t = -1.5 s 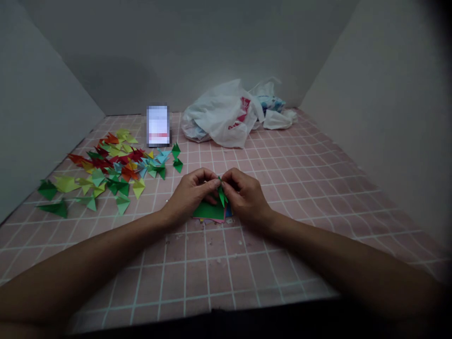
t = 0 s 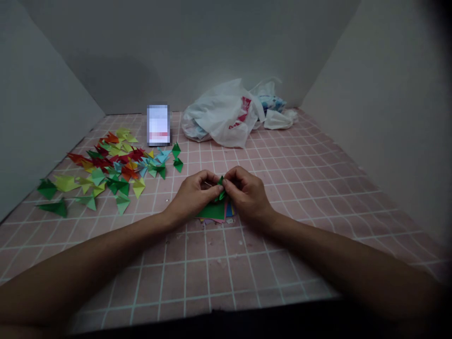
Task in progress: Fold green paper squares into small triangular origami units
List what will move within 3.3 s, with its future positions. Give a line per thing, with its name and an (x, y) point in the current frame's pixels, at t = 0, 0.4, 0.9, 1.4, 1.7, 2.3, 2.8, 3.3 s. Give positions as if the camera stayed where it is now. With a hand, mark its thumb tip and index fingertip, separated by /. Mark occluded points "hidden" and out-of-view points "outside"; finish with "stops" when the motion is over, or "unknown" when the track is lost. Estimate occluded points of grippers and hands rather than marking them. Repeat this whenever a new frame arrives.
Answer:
folded green origami piece: (222, 190) (220, 190) (221, 190) (222, 196) (223, 195) (218, 179) (214, 174) (221, 179)
left hand: (225, 188)/(221, 184) (220, 185)/(220, 185) (221, 183)/(219, 184) (224, 188)/(221, 189) (227, 188)/(224, 186) (218, 184)/(215, 175) (204, 177)/(211, 173) (211, 185)/(215, 180)
right hand: (224, 182)/(227, 186) (221, 181)/(226, 186) (221, 182)/(225, 187) (220, 181)/(226, 186) (223, 177)/(229, 185) (229, 172)/(233, 181) (221, 181)/(226, 174) (223, 184)/(225, 174)

